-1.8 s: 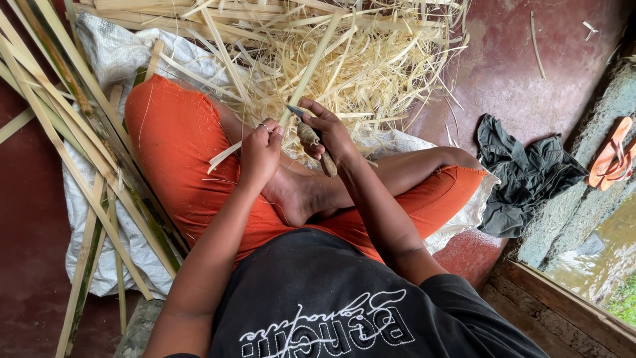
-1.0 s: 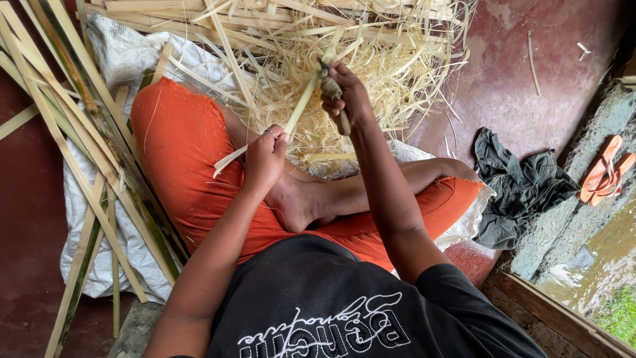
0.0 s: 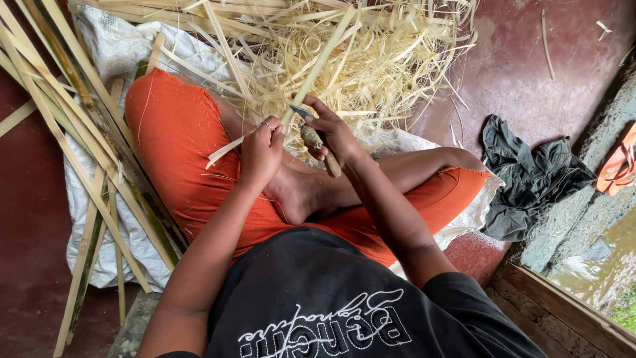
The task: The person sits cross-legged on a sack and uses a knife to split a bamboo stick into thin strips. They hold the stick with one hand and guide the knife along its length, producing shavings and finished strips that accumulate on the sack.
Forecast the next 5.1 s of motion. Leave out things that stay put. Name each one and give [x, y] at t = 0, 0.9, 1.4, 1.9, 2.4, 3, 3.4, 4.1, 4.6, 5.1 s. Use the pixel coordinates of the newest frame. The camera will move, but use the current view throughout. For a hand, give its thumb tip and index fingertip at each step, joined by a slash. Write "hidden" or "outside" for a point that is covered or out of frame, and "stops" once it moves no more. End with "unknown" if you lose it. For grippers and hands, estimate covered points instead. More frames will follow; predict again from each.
knife with wooden handle: [317, 141] [316, 138] [326, 126] [342, 94] [331, 115] [426, 35] [318, 147] [316, 146] [386, 92] [325, 169]
left hand: [283, 128]/[283, 132] [282, 129]/[283, 134] [285, 130]/[286, 136] [286, 135]/[284, 142] [283, 135]/[284, 139] [284, 139]/[287, 139] [286, 134]/[287, 137] [284, 130]/[285, 135] [281, 137]/[281, 141] [282, 130]/[288, 116]
right hand: [309, 118]/[300, 98] [307, 115]/[301, 101] [319, 101]/[311, 91] [336, 73]/[328, 68] [325, 91]/[318, 88] [433, 6]/outside [309, 124]/[299, 105] [306, 123]/[299, 110] [388, 66]/[375, 50] [324, 147]/[321, 126]

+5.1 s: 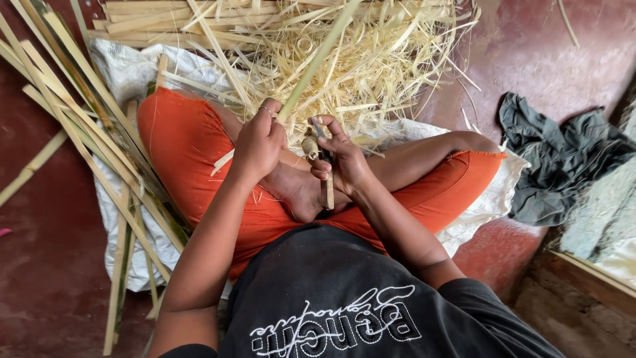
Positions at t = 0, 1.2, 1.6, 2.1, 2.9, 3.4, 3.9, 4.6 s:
knife with wooden handle: [325, 161] [313, 167] [314, 172] [320, 187] [332, 156] [338, 161] [333, 150] [404, 111]
green-tinged bamboo strip: [308, 74] [332, 94] [327, 92] [346, 104] [321, 101] [305, 91] [315, 105] [316, 137]
left hand: [278, 126]/[284, 113] [284, 138]/[290, 140] [283, 150]/[285, 154] [295, 161]/[297, 164] [279, 165]/[282, 167] [262, 154]/[269, 159] [272, 163]/[278, 166] [278, 175]/[281, 173]
right hand: [322, 139]/[316, 118] [304, 136]/[289, 119] [304, 141]/[287, 126] [315, 153]/[297, 146] [334, 120]/[326, 109] [336, 121]/[326, 94] [326, 118]/[320, 106] [404, 76]/[395, 48]

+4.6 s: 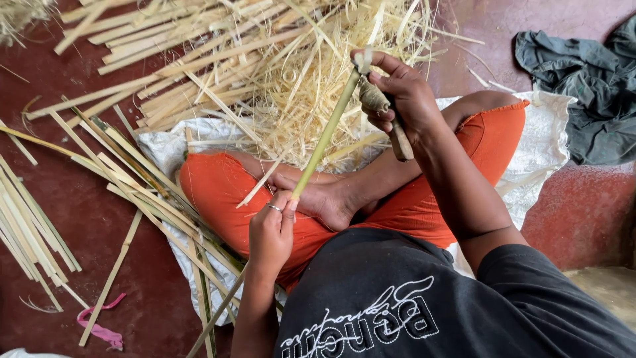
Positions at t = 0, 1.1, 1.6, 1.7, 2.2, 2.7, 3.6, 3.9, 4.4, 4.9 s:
knife with wooden handle: [383, 107] [361, 178] [339, 179] [326, 180] [314, 175] [313, 175] [310, 183] stops
green-tinged bamboo strip: [316, 157] [271, 111] [275, 134] [274, 144] [287, 149] [287, 150] [284, 152] [286, 154] stops
left hand: [292, 201]/[296, 198] [259, 139]/[244, 126] [280, 172]/[283, 165] [278, 176]/[284, 169] [278, 195]/[285, 199] [281, 195]/[288, 197] [279, 198]/[287, 201] [281, 199]/[288, 201] [282, 200]/[290, 201] [285, 173]/[291, 172]
right hand: [369, 77]/[351, 57] [331, 171]/[335, 178] [325, 162]/[314, 142] [308, 160]/[293, 148] [294, 161]/[287, 165] [294, 161]/[283, 153] [293, 161]/[288, 157] stops

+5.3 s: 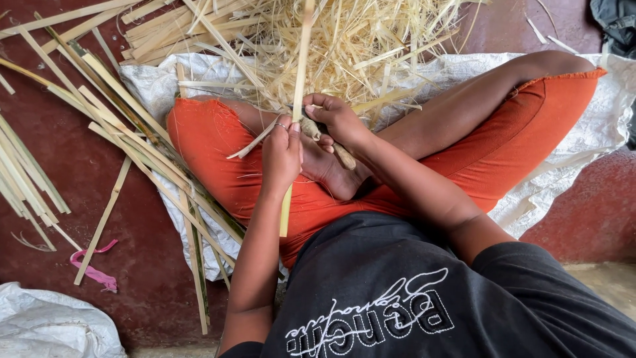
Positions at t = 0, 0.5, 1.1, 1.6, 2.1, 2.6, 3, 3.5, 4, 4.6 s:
knife with wooden handle: [329, 140] [327, 138] [330, 128] [330, 86] [341, 98] [323, 105] [324, 105] [327, 94] [316, 113] [324, 99]
green-tinged bamboo strip: [297, 113] [294, 114] [296, 120] [299, 126] [296, 121] [292, 125] [298, 128] [287, 127] [283, 127] [291, 131]
left hand: [293, 124]/[302, 130] [289, 124]/[296, 129] [298, 124]/[299, 118] [299, 131]/[304, 135] [298, 107]/[301, 118] [290, 97]/[294, 106] [297, 100]/[299, 99] [293, 93]/[290, 104] [283, 100]/[288, 111] [294, 98]/[295, 107]
right hand: [306, 109]/[299, 108] [303, 103]/[298, 109] [307, 95]/[299, 99] [319, 53]/[309, 67] [319, 64]/[312, 67] [301, 70]/[296, 79] [306, 73]/[304, 76] [312, 66]/[300, 69] [303, 94]/[292, 80] [299, 68]/[293, 69]

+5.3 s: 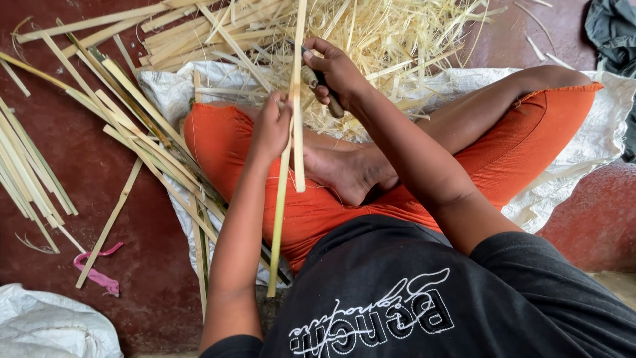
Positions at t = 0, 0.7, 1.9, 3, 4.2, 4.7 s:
knife with wooden handle: [320, 79] [319, 67] [321, 57] [321, 58] [379, 34] [327, 82]
green-tinged bamboo strip: [288, 143] [291, 160] [293, 162] [284, 160] [287, 183] [278, 136]
thin pale bamboo strip: hidden hidden hidden hidden [327, 174] [324, 190]
left hand: [292, 104]/[293, 101] [293, 115]/[297, 120] [295, 122]/[294, 127] [294, 106]/[300, 106] [305, 143]/[302, 156] [291, 121]/[292, 122]
right hand: [304, 54]/[301, 57] [308, 42]/[304, 43] [313, 31]/[305, 29] [310, 30]/[306, 32] [384, 10]/[377, 10] [317, 61]/[314, 52]

